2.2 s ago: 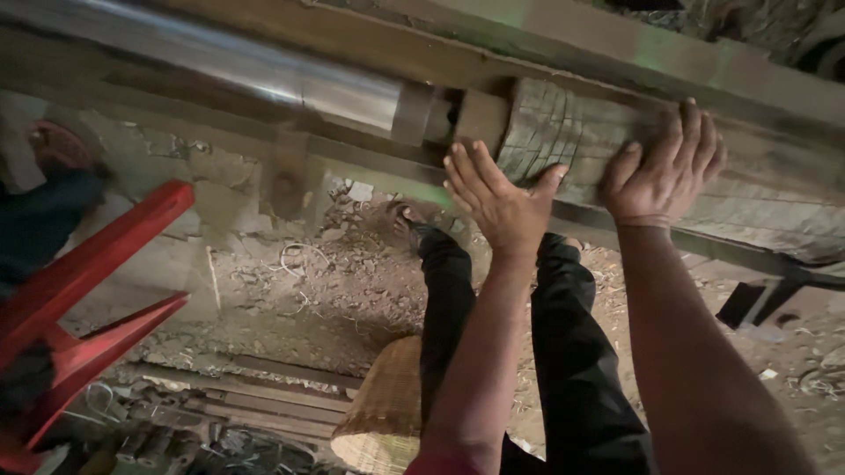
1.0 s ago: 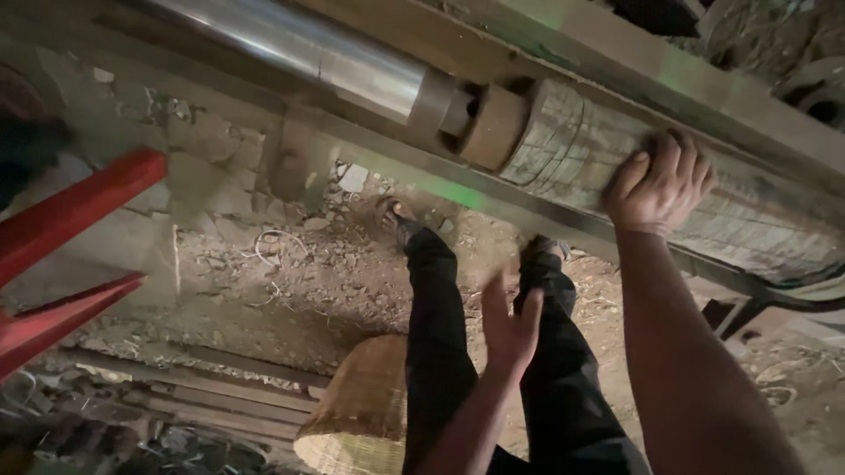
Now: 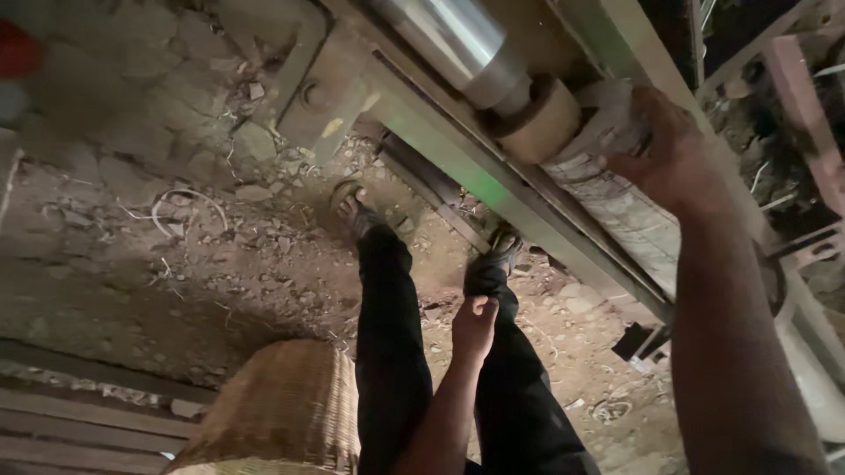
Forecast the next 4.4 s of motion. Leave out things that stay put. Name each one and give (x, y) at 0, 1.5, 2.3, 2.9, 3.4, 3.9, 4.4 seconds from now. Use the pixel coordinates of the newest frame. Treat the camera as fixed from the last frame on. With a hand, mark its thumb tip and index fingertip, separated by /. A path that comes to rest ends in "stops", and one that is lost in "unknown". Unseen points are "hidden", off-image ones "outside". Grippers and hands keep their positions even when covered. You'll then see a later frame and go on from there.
bunch of grey discs with square holes: (605, 145) (570, 143) (570, 143) (570, 138) (544, 147) (555, 133) (552, 135)
left hand: (496, 295)/(487, 293) (511, 179)/(483, 164) (544, 157)/(476, 111) (546, 147)/(519, 107) (520, 164)/(498, 133) (553, 158)/(525, 108) (577, 191)/(536, 115)
right hand: (603, 156)/(636, 91) (608, 155)/(647, 126) (605, 156)/(641, 130) stops

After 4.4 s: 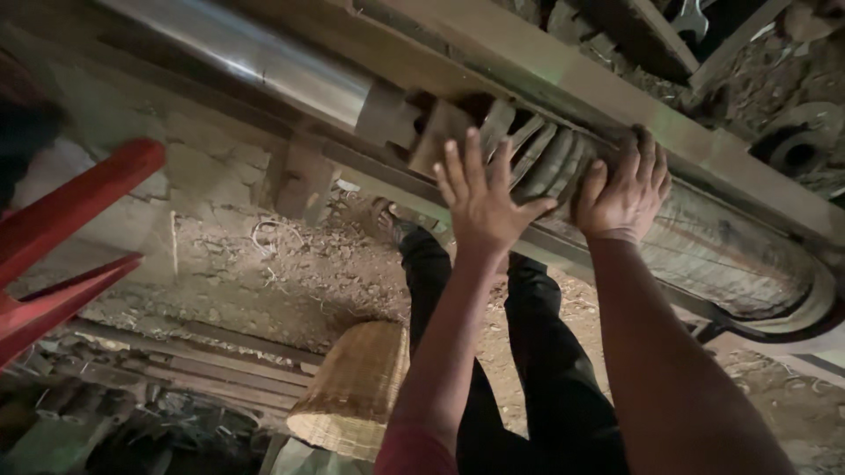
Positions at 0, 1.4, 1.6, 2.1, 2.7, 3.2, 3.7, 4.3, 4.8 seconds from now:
bunch of grey discs with square holes: (523, 153) (503, 148) (499, 147) (511, 151) (517, 151) (498, 142) (485, 184) (420, 68) hidden
left hand: (554, 205)/(500, 139) (573, 203)/(595, 153) (572, 196)/(585, 151) (513, 169)/(451, 125) (535, 186)/(466, 146) (511, 179)/(469, 142) (481, 228)/(427, 192) (353, 90)/(316, 43) (475, 139)/(461, 114)
right hand: (597, 161)/(627, 131) (604, 162)/(633, 132) (605, 162)/(634, 132) (603, 161)/(636, 132) (604, 162)/(634, 132) (603, 161)/(632, 133) (606, 147)/(629, 125) (601, 136)/(635, 107) (599, 145)/(627, 113)

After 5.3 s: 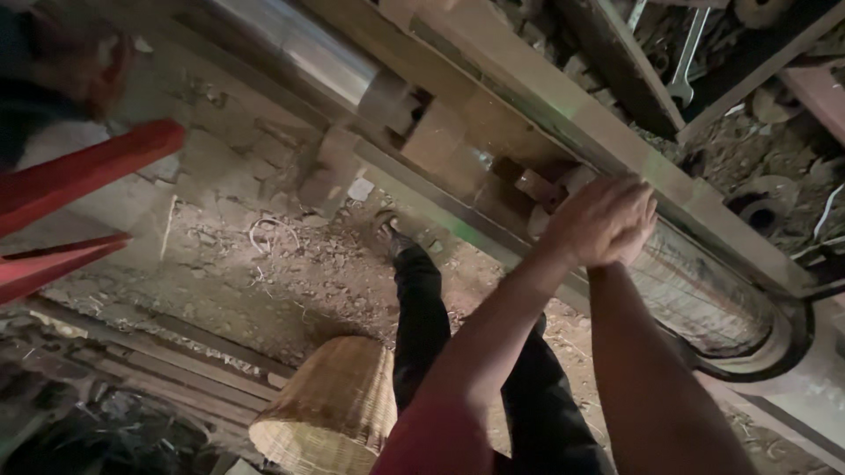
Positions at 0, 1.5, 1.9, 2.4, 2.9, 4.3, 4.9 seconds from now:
left hand: (642, 233)/(642, 189) (566, 192)/(564, 159) (556, 188)/(556, 147) (552, 176)/(544, 139) (631, 243)/(639, 205) (558, 230)/(548, 196) (561, 205)/(548, 210)
right hand: (599, 192)/(613, 186) (584, 212)/(594, 202) (585, 222)/(598, 216) (595, 226)/(607, 216) (598, 224)/(610, 217) (624, 217)/(629, 209) (620, 219)/(629, 207)

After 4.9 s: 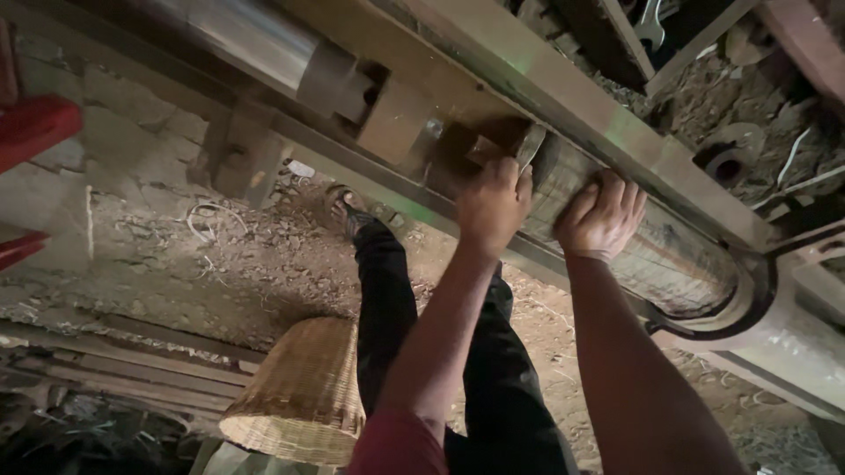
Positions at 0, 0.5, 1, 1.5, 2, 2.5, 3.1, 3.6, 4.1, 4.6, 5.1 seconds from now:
grey disc with square hole: (523, 158) (481, 146) (436, 365) hidden hidden hidden hidden hidden hidden hidden hidden
left hand: (527, 172)/(512, 179) (490, 169)/(483, 166) (476, 342)/(462, 339) outside (540, 231)/(511, 208) (523, 193)/(496, 198) (633, 193)/(622, 170) (608, 205)/(599, 175) (605, 200)/(594, 169) (631, 185)/(621, 153) (631, 172)/(621, 149)
right hand: (591, 184)/(601, 170) (592, 185)/(597, 175) (588, 170)/(590, 170) (588, 175)/(595, 168) (584, 183)/(590, 173) (583, 184)/(595, 169) (566, 179)/(596, 171) (558, 179)/(583, 171) (562, 174)/(587, 165) (576, 160)/(607, 146) (613, 158)/(627, 143)

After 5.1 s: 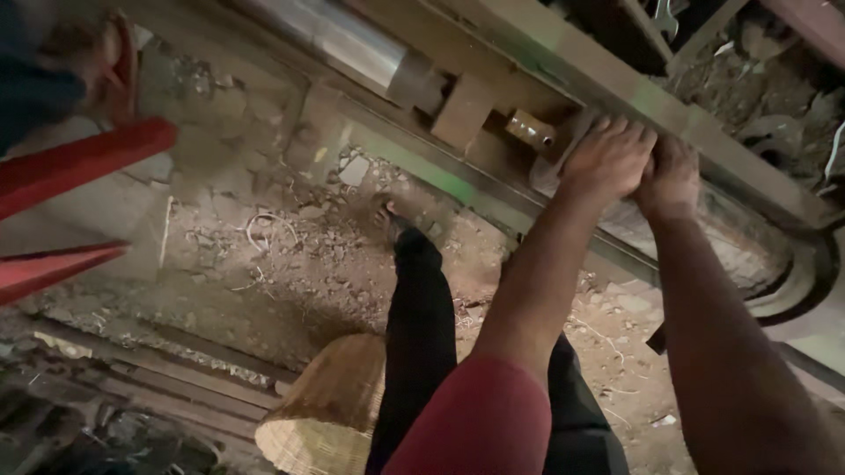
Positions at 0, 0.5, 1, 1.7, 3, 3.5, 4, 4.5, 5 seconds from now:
left hand: (655, 150)/(644, 133) (631, 160)/(626, 144) (610, 175)/(600, 157) (613, 173)/(600, 158) (610, 175)/(599, 157) (609, 174)/(598, 157) (609, 174)/(597, 158) (610, 177)/(597, 160) (613, 179)/(599, 164)
right hand: (637, 140)/(650, 128) (612, 162)/(639, 150) (606, 173)/(616, 160) (601, 177)/(611, 161) (601, 178)/(610, 164) (600, 177)/(609, 165) (601, 176)/(609, 168) (607, 179)/(611, 168) (608, 179)/(615, 173)

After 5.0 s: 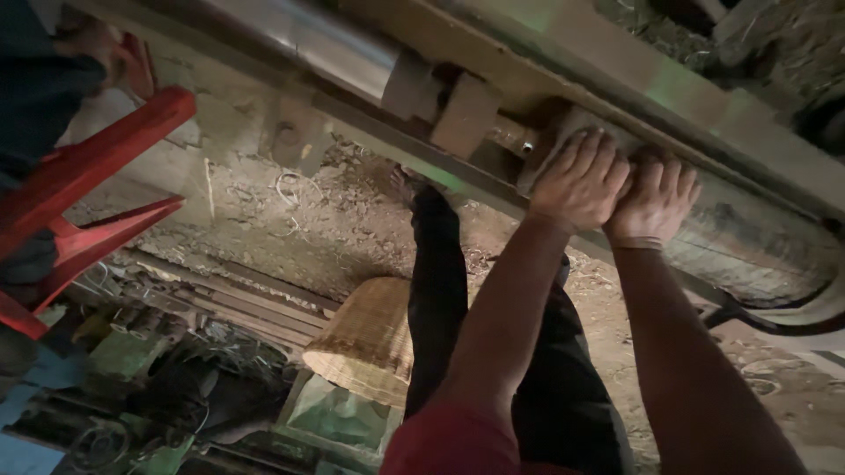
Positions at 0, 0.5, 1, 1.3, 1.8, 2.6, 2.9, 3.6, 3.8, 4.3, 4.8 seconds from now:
left hand: (628, 174)/(615, 153) (630, 172)/(617, 155) (631, 173)/(618, 152) (630, 170)/(616, 151) (632, 170)/(618, 149) (541, 311)/(545, 320) (537, 309)/(545, 312) stops
right hand: (628, 166)/(639, 158) (634, 162)/(643, 156) (632, 163)/(642, 156) (634, 163)/(642, 155) (637, 160)/(645, 154) (687, 142)/(692, 140) (702, 125)/(724, 118) (644, 122)/(687, 102) (649, 123)/(691, 103) (640, 127)/(684, 106) (640, 135)/(673, 112)

